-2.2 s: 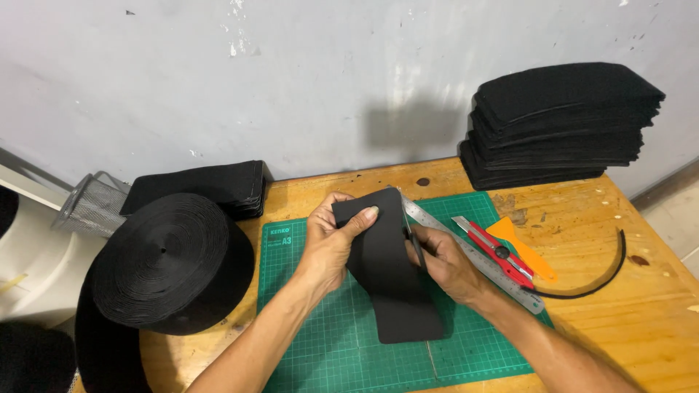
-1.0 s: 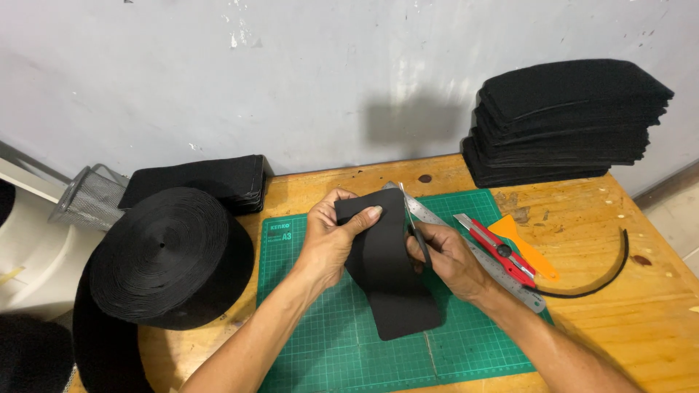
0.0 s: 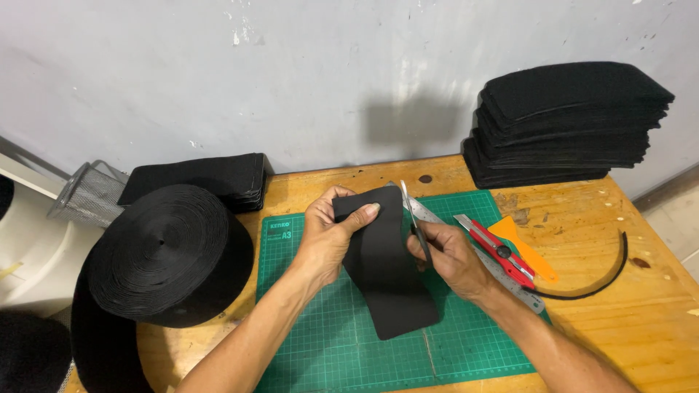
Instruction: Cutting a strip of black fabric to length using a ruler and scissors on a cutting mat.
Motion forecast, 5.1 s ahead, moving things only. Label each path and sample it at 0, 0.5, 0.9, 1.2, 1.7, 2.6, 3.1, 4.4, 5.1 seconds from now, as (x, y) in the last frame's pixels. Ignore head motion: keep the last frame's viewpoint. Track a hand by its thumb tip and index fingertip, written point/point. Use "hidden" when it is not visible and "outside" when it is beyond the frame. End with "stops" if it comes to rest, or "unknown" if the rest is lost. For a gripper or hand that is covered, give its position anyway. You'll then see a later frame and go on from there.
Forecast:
black fabric strip: (388, 264) (389, 271) (389, 277) (377, 253) (366, 264) (347, 248) (344, 252) (352, 253) (355, 250)
black-handled scissors: (416, 227) (445, 207) (420, 217) (423, 215) (406, 239) stops
left hand: (376, 205)/(362, 206) (398, 232)/(384, 220) (403, 250)/(388, 234) (378, 224)/(375, 218) (390, 228)/(375, 228) (370, 217)/(376, 216) (369, 218)/(377, 220) (378, 221)/(382, 217) (381, 220)/(383, 213)
right hand: (405, 238)/(413, 255) (420, 223)/(428, 198) (408, 240)/(423, 213) (408, 233)/(426, 210) (389, 252)/(402, 232) (391, 260)/(405, 272) (389, 261)/(404, 273) (391, 258)/(408, 271) (395, 258)/(414, 267)

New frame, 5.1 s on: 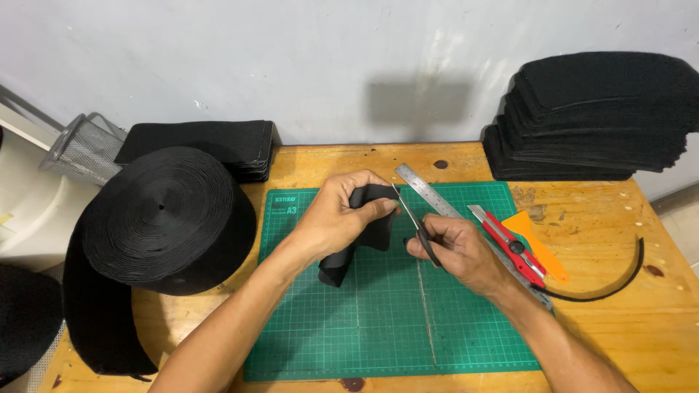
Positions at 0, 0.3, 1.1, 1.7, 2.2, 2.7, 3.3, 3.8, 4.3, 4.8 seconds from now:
black fabric strip: (367, 234) (367, 234) (378, 245) (384, 246) (385, 244) (390, 246) (383, 245) (375, 248) (362, 246) (356, 246)
black-handled scissors: (418, 227) (418, 227) (419, 234) (422, 235) (421, 234) (424, 235) (421, 234) (419, 237) (415, 239) (413, 241)
left hand: (398, 204)/(401, 197) (398, 204)/(401, 198) (403, 208)/(410, 211) (406, 209)/(413, 209) (406, 208)/(413, 209) (406, 210)/(414, 209) (404, 210)/(414, 210) (401, 213)/(412, 217) (391, 215)/(400, 221) (386, 218)/(393, 227)
right hand: (407, 245)/(425, 256) (406, 245)/(425, 257) (403, 249)/(415, 266) (403, 250)/(415, 267) (404, 249)/(412, 266) (404, 248)/(410, 261) (404, 250)/(410, 264) (402, 255)/(412, 269) (398, 261)/(412, 272) (400, 264)/(412, 273)

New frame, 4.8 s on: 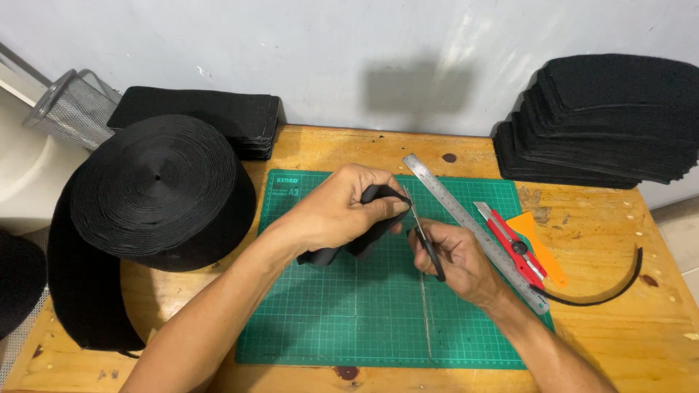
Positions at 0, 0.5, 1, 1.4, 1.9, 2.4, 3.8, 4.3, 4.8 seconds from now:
black fabric strip: (366, 236) (359, 235) (353, 235) (350, 236) (348, 236) (348, 235) (388, 234) stops
black-handled scissors: (423, 235) (421, 235) (420, 236) (419, 236) (417, 235) (417, 236) (434, 222) (429, 225) (428, 226)
left hand: (400, 209)/(407, 219) (393, 208)/(400, 217) (390, 212)/(397, 221) (390, 215)/(396, 224) (389, 212)/(393, 221) (388, 210)/(392, 218) (413, 193)/(418, 191) stops
right hand: (408, 258)/(419, 267) (407, 261)/(419, 270) (408, 261)/(424, 271) (407, 262)/(425, 268) (404, 259)/(424, 267) (402, 260)/(424, 270) (420, 238)/(421, 254) (414, 242)/(416, 258) (414, 241)/(419, 259)

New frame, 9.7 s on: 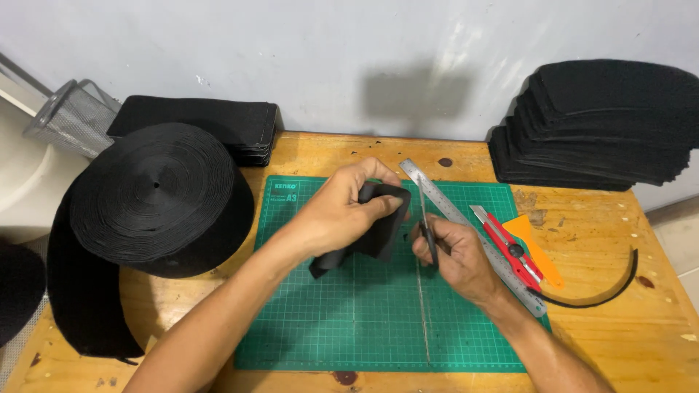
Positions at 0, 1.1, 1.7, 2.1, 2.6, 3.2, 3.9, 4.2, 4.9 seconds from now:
black fabric strip: (369, 237) (337, 241) (336, 240) (337, 240) (335, 240) (335, 239) (335, 241) (348, 239) (393, 251)
black-handled scissors: (427, 227) (409, 244) (409, 246) (409, 246) (409, 244) (410, 245) (409, 247) (438, 223) (460, 201)
left hand: (395, 203)/(404, 189) (382, 223)/(386, 224) (380, 221)/(388, 220) (381, 221)/(389, 220) (377, 221)/(385, 222) (379, 222)/(385, 222) (377, 221)/(387, 221) (382, 208)/(388, 207) (417, 213)/(420, 202)
right hand: (408, 241)/(418, 257) (398, 268)/(410, 275) (394, 270)/(414, 278) (394, 271)/(412, 278) (393, 267)/(417, 276) (396, 270)/(419, 277) (392, 269)/(416, 280) (425, 234)/(431, 250) (438, 213)/(457, 196)

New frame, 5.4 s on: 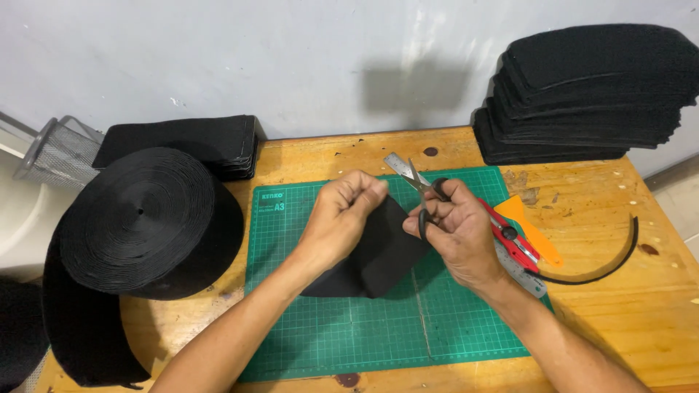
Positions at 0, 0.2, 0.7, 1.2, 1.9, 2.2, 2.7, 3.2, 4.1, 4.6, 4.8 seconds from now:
black fabric strip: (374, 253) (372, 249) (368, 243) (388, 259) (377, 244) (379, 239) (361, 209) (364, 210) (414, 191) (408, 167) (405, 169)
black-handled scissors: (424, 192) (431, 191) (493, 157) (449, 178) (450, 177) (482, 165) (418, 224) (413, 233) (418, 234) stops
left hand: (381, 186)/(386, 198) (373, 171)/(377, 194) (380, 196)/(368, 186) (404, 225)/(394, 211) (388, 195)/(383, 191) (367, 173)/(373, 176) (328, 148)/(337, 152) (328, 152)/(335, 156) (391, 216)/(378, 170) (347, 193)/(331, 144) (340, 188)/(326, 140)
right hand: (402, 224)/(426, 195) (408, 217)/(432, 189) (461, 177)/(487, 163) (423, 206)/(449, 179) (426, 202)/(455, 172) (454, 176)/(470, 168) (430, 245)/(439, 216) (410, 234)/(407, 219) (446, 189)/(481, 169) (459, 178)/(493, 138) (458, 175)/(476, 154)

